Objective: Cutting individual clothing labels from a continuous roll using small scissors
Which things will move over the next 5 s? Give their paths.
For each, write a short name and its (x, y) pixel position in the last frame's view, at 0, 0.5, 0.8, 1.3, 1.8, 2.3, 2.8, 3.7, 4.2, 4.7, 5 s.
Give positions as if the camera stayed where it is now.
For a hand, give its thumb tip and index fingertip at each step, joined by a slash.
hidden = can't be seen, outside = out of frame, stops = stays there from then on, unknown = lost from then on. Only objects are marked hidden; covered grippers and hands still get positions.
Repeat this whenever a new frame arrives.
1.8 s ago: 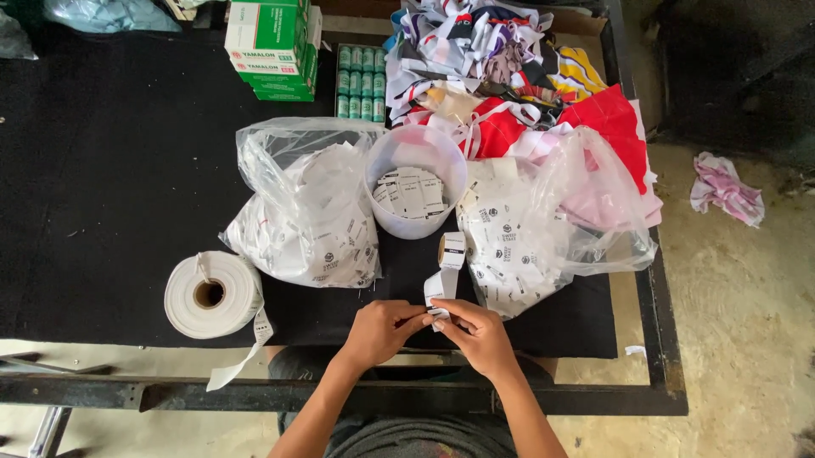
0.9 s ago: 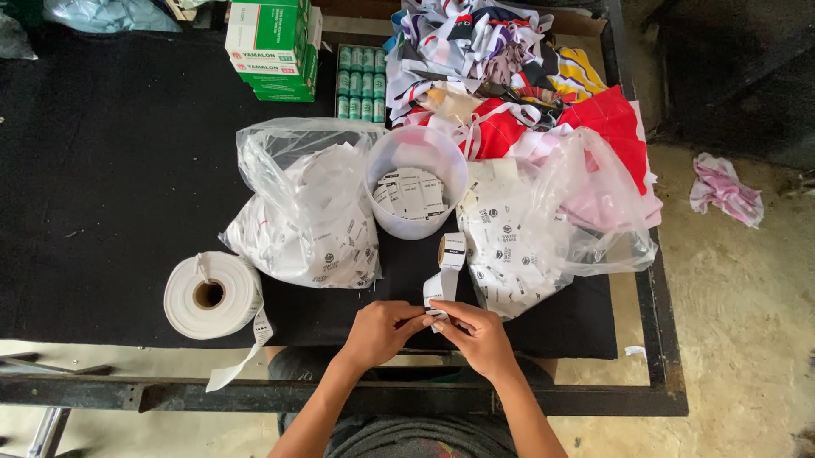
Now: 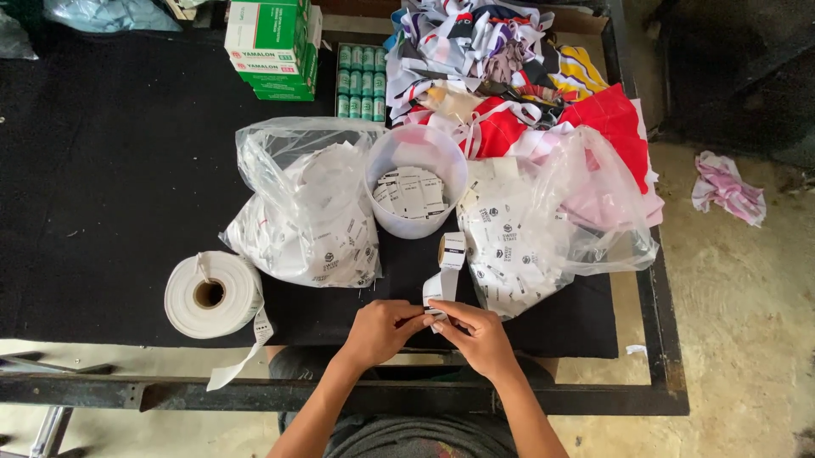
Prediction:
small black and red thread snips: hidden hidden hidden hidden (405, 316) (411, 302) (391, 306) (371, 295) (374, 310) stops
single white clothing label: hidden hidden hidden hidden hidden hidden (435, 313) (417, 297) (411, 304) stops
left hand: (431, 317)/(413, 333) (431, 317)/(415, 331) (431, 317)/(420, 330) (432, 318)/(419, 331) (426, 312)/(429, 308) (404, 300)/(418, 322) (431, 313)/(400, 321) (412, 297)/(385, 311) (405, 301)/(382, 315) stops
right hand: (436, 327)/(430, 302) (436, 326)/(429, 302) (436, 327)/(430, 301) (436, 327)/(430, 300) (440, 323)/(435, 298) (450, 320)/(443, 309) (445, 339)/(453, 338) (442, 335)/(440, 352) (440, 328)/(437, 333) (454, 325)/(445, 326) (437, 336)/(436, 324)

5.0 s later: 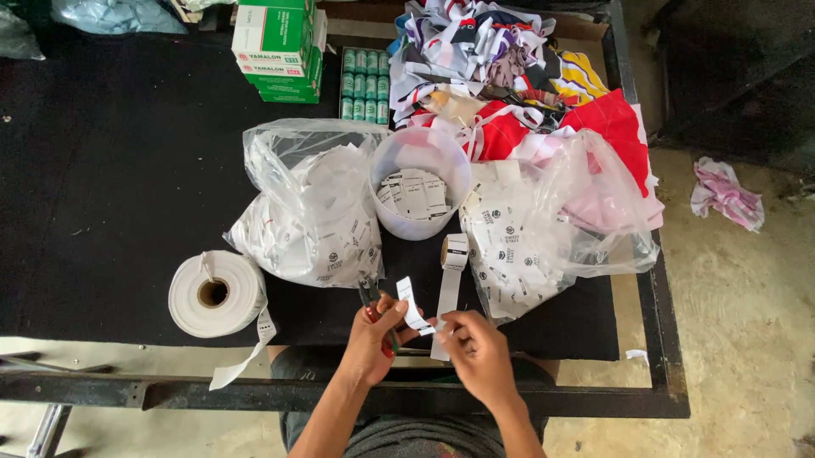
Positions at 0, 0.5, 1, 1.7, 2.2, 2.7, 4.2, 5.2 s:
small black and red thread snips: (376, 312) (376, 315) (401, 325) (371, 309) (385, 303) (419, 303) (380, 316) (396, 320)
single white clothing label: (413, 307) (413, 312) (435, 335) (439, 350) (443, 308) (453, 211) hidden hidden
left hand: (406, 304)/(382, 317) (408, 309)/(384, 323) (433, 327)/(402, 341) (394, 303)/(397, 315) (406, 299)/(404, 307) (426, 307)/(420, 275) (374, 294)/(374, 277) (396, 301)/(399, 287)
right hand: (439, 337)/(438, 325) (439, 331)/(434, 320) (440, 313)/(435, 320) (433, 341)/(426, 349) (457, 301)/(452, 295) (471, 208)/(473, 196) (395, 387)/(400, 329) (437, 413)/(421, 387)

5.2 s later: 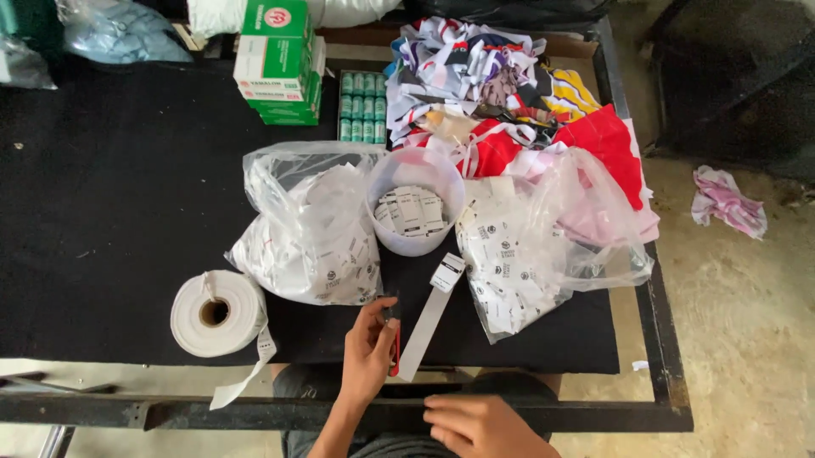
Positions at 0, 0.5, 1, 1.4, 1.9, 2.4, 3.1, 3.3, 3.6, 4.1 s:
small black and red thread snips: (393, 338) (435, 342) (479, 335) (471, 354) (478, 354) (465, 363) (460, 341) (462, 344) (468, 353) (476, 347)
left hand: (393, 319)/(397, 305) (434, 335)/(434, 313) (403, 342)/(419, 314) (429, 366)/(434, 357) (428, 374)/(426, 374) (388, 373)/(423, 340) (427, 364)/(434, 354) (432, 360)/(440, 348) (432, 333)/(428, 305) (430, 329)/(426, 294)
right hand: (435, 432)/(419, 405) (432, 362)/(431, 317) (465, 337)/(470, 326) (446, 337)/(440, 330) (448, 338)/(460, 362) (443, 358)/(472, 373) (458, 342)/(444, 304) (455, 340)/(437, 316) (447, 344)/(441, 332) (448, 341)/(450, 323)

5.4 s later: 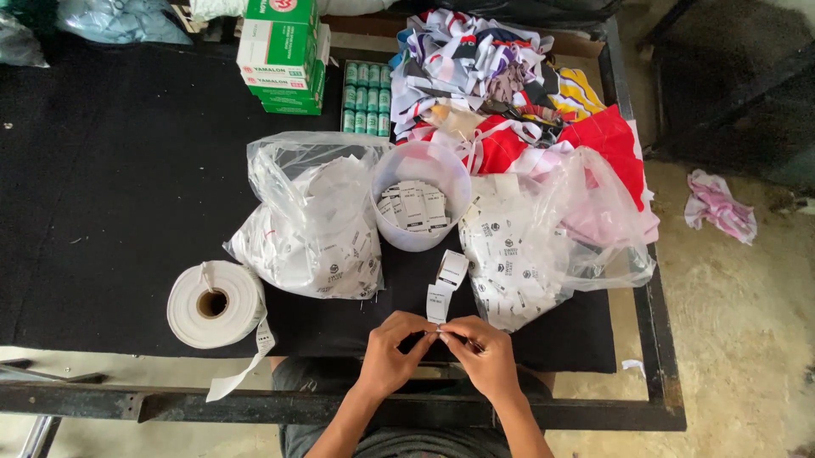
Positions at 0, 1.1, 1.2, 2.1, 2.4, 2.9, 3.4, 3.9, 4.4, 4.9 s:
left hand: (436, 336)/(437, 329) (433, 336)/(435, 333) (433, 336)/(435, 333) (434, 336)/(434, 333) (433, 336)/(435, 333) (429, 333)/(432, 331) (408, 323)/(422, 312) (414, 326)/(422, 320) (429, 333)/(428, 333) (432, 337)/(433, 334)

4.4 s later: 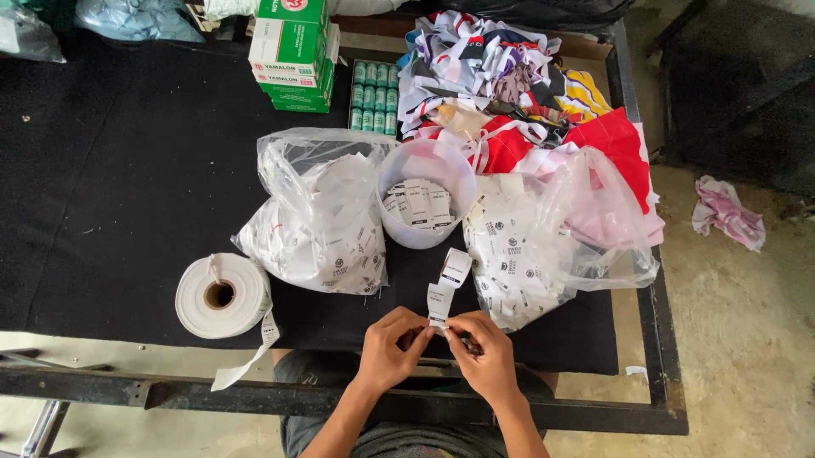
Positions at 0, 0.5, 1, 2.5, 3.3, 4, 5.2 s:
small black and red thread snips: (469, 342) (466, 347) (467, 350) (474, 342) (463, 331) (458, 332) (454, 333)
left hand: (432, 329)/(430, 329) (434, 333)/(435, 330) (435, 336)/(439, 329) (432, 331)/(433, 327) (432, 326)/(424, 296) (434, 329)/(438, 323) (437, 336)/(438, 321)

